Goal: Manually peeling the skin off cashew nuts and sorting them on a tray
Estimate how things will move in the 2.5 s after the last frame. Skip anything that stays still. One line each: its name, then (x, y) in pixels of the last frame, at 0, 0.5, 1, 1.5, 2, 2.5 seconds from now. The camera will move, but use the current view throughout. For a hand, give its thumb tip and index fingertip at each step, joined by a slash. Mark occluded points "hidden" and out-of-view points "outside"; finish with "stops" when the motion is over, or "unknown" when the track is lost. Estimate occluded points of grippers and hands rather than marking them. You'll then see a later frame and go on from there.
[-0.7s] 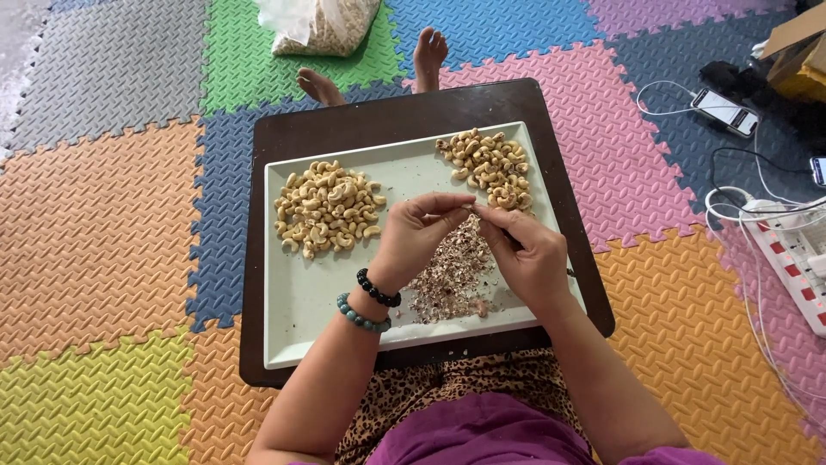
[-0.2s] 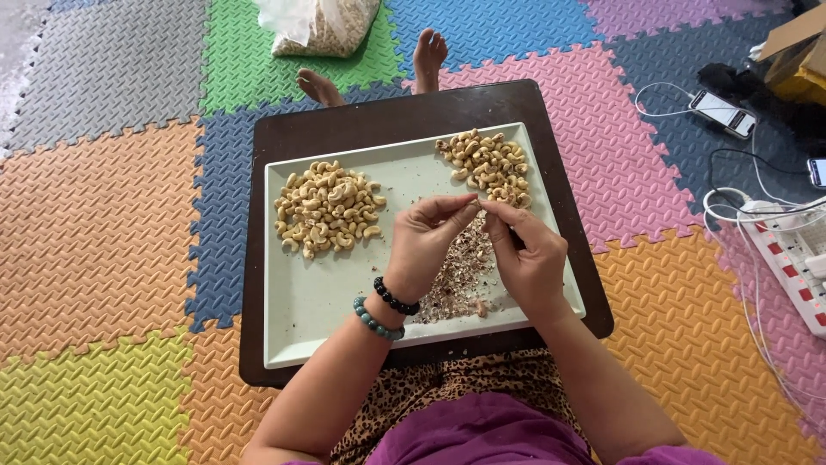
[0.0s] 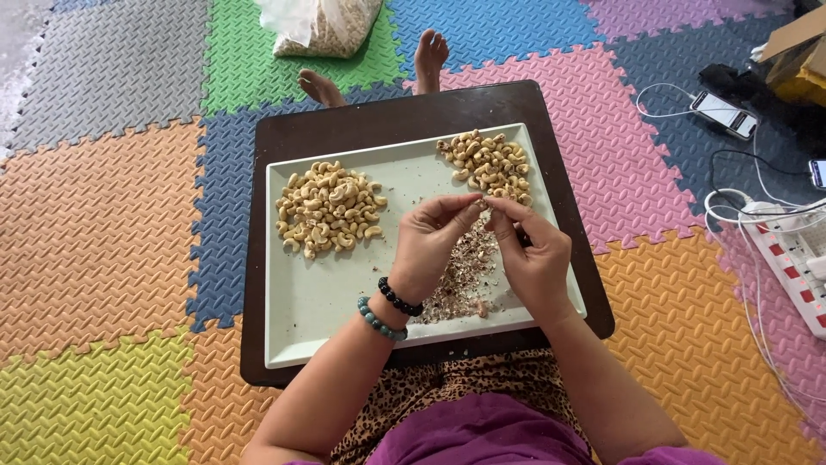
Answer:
right hand: (494, 209)/(487, 197) (484, 218)/(481, 198) (485, 216)/(477, 202) (482, 219)/(479, 203) (493, 211)/(485, 196) (478, 216)/(474, 200)

